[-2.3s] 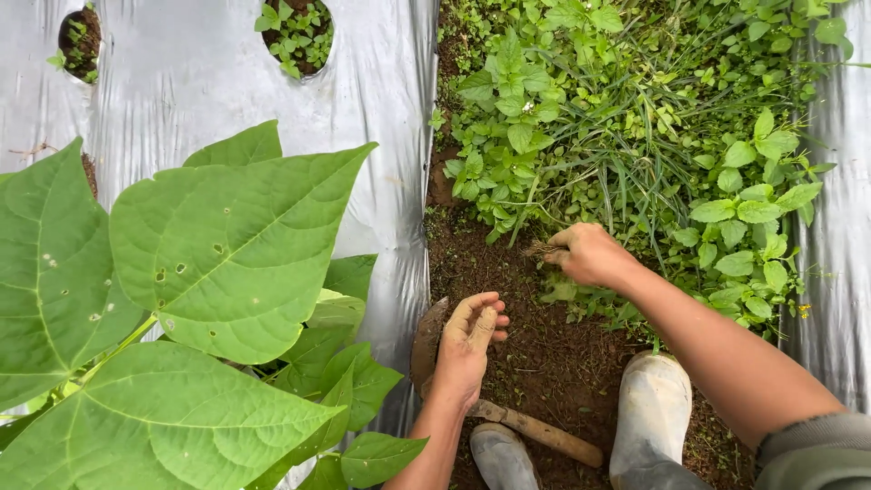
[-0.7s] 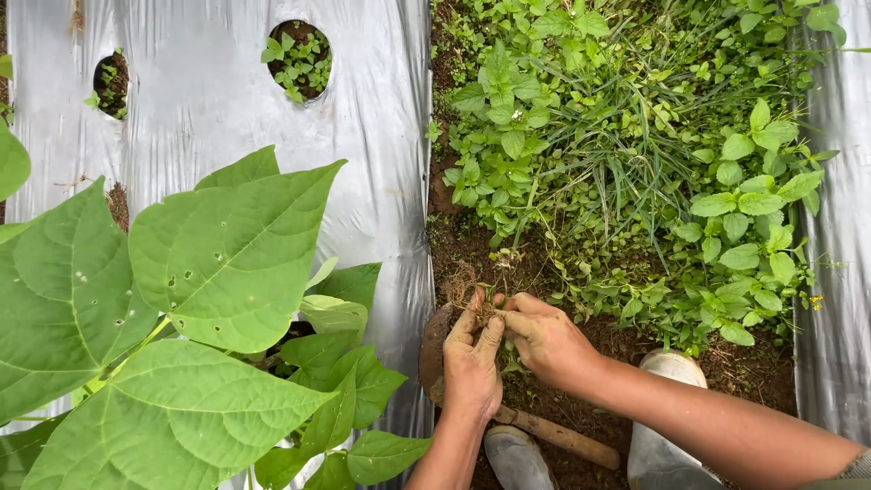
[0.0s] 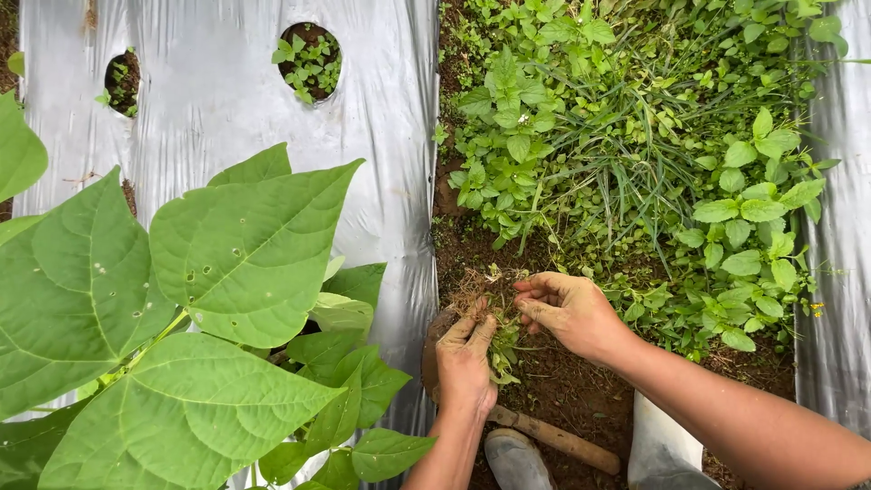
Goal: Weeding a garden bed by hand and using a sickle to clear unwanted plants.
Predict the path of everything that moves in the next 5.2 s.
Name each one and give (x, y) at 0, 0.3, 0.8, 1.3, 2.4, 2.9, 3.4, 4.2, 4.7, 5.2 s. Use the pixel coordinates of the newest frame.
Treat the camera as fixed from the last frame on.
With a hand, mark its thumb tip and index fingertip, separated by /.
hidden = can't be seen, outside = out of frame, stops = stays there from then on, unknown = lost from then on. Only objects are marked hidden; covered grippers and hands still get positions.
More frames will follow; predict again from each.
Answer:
bunch of green weeds with roots: (493, 313) (502, 308) (501, 347) (496, 334) (499, 331) (501, 331) (503, 334) (492, 331) (508, 314) (505, 312)
left hand: (494, 318)/(487, 301) (500, 341)/(503, 327) (499, 333)/(498, 304) (492, 322)/(485, 297) (491, 323)/(493, 295) (491, 324)/(493, 297) (493, 327)/(497, 300) (480, 318)/(477, 294) (527, 321)/(492, 284) (513, 317)/(497, 289)
right hand: (521, 308)/(512, 297) (506, 332)/(519, 318) (513, 352)/(493, 332) (504, 338)/(499, 335) (551, 250)/(552, 243) (541, 267)/(552, 260) (538, 255)/(542, 249) (537, 287)/(530, 282) (528, 320)/(514, 297) (522, 331)/(505, 325)

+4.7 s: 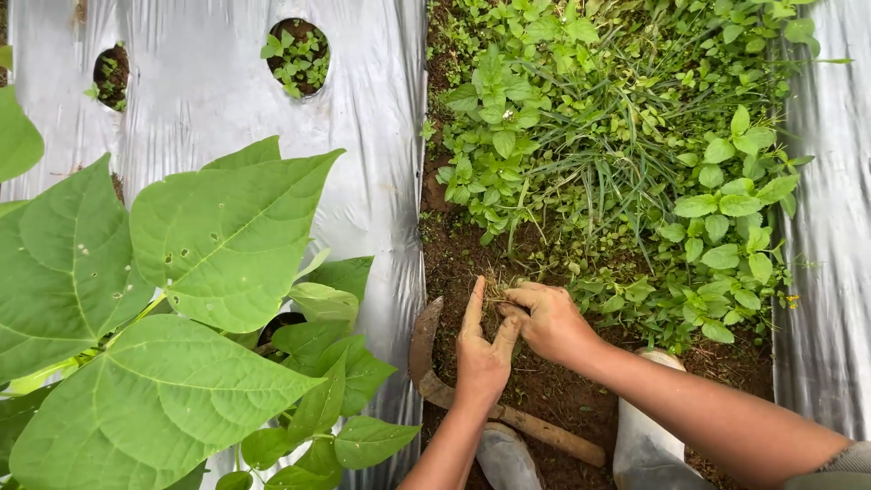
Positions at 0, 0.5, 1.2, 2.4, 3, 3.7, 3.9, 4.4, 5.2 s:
rusty sickle with wooden handle: (495, 411) (495, 411) (474, 407) (488, 319) (452, 289) stops
bunch of green weeds with roots: (495, 308) (493, 306) (436, 312) (486, 319) (472, 315) stops
left hand: (513, 314)/(480, 278) (500, 310)/(485, 283) (425, 299)/(415, 281) (479, 309)/(475, 287) (465, 305)/(460, 283) (477, 309)/(474, 286) (479, 311)/(476, 289) (475, 310)/(473, 288) (472, 310)/(470, 288)
right hand: (515, 314)/(502, 292) (509, 324)/(493, 319) (514, 448)/(503, 396) (537, 348)/(537, 323) (539, 264)/(548, 260) (538, 245)/(532, 248) (519, 288)/(511, 245) (539, 275)/(541, 282) (528, 270)/(526, 274)

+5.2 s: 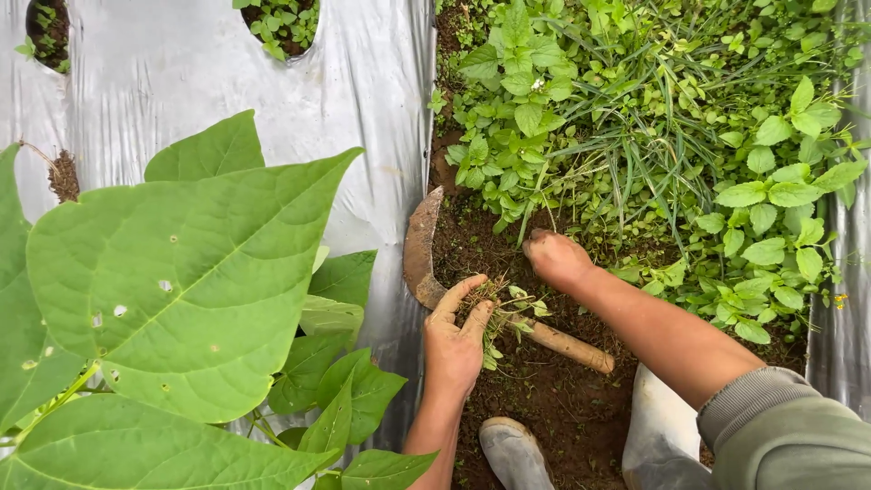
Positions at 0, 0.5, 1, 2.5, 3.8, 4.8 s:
bunch of green weeds with roots: (494, 312) (490, 310) (493, 310) (500, 296) (533, 330) (530, 306)
left hand: (488, 302)/(485, 278) (486, 301)/(482, 276) (486, 300)/(484, 275) (513, 303)/(488, 272) (529, 331)/(533, 297) (522, 318)/(525, 300)
right hand: (538, 251)/(535, 256) (527, 246)/(529, 241) (525, 255)/(529, 256) (514, 310)/(500, 301) (584, 332)/(537, 340) (561, 316)/(528, 278)

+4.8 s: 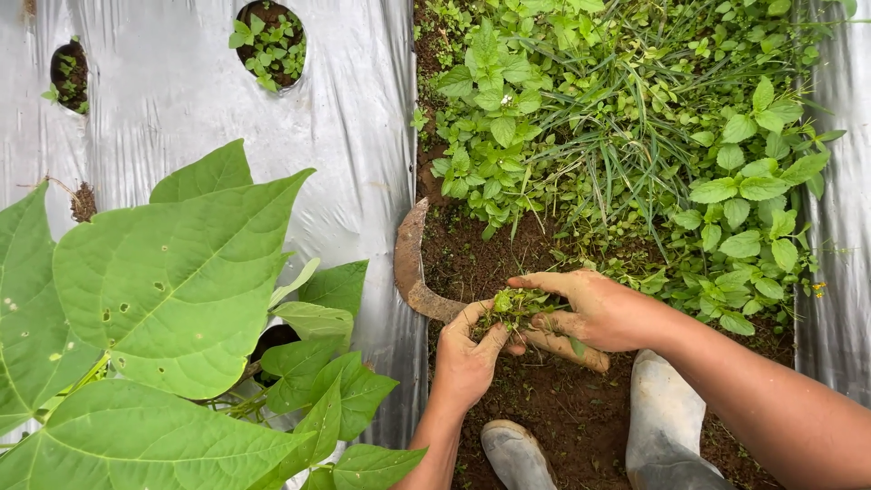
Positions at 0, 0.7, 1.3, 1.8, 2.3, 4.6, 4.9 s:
bunch of green weeds with roots: (513, 310) (525, 313) (511, 304) (536, 337) (513, 313) (480, 294) (484, 290)
left hand: (507, 323)/(510, 305) (513, 330)/(518, 316) (494, 334)/(497, 319) (521, 351)/(518, 323) (495, 326)/(497, 298) (472, 312)/(464, 286) (475, 311)/(466, 286)
right hand: (541, 319)/(509, 284) (539, 292)/(509, 295) (521, 326)/(541, 336) (502, 308)/(506, 318) (500, 320)/(494, 322) (532, 272)/(531, 286) (532, 275)/(533, 264)

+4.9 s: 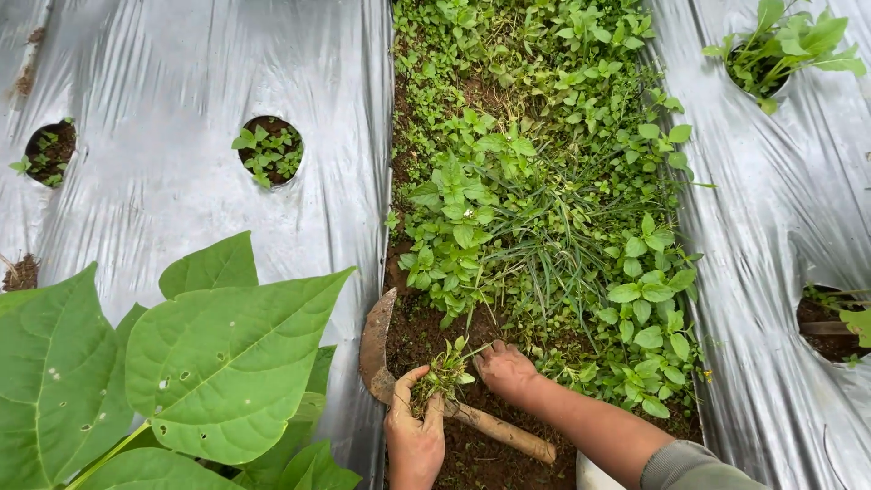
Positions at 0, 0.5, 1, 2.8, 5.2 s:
right hand: (484, 363)/(483, 352) (508, 374)/(489, 368) (489, 371)/(492, 386) (507, 336)/(506, 342) (524, 326)/(503, 325)

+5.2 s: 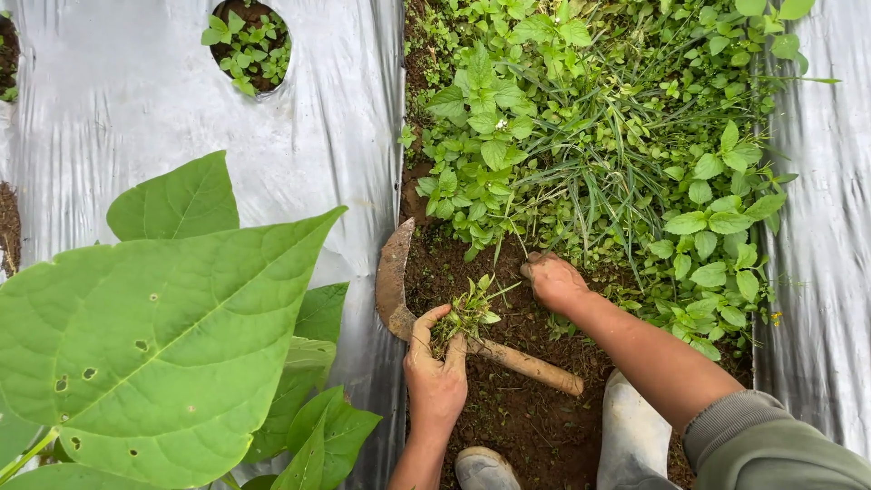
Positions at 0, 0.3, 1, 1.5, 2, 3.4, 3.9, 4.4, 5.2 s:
bunch of green weeds with roots: (465, 314) (468, 313) (463, 312) (485, 320) (493, 316) (485, 334) (485, 339) stops
left hand: (456, 335)/(448, 308) (457, 335)/(448, 307) (453, 334)/(445, 307) (475, 338)/(461, 314) (469, 356)/(477, 316) (488, 340)/(479, 320) (505, 349)/(492, 322) (493, 342)/(488, 322) (490, 343)/(490, 321)
right hand: (556, 256)/(532, 253) (537, 284)/(531, 267) (534, 315)/(517, 301) (501, 336)/(495, 308) (494, 338)/(479, 323) (504, 356)/(495, 327) (506, 357)/(492, 338) (514, 340)/(508, 321) (515, 323)/(506, 317)

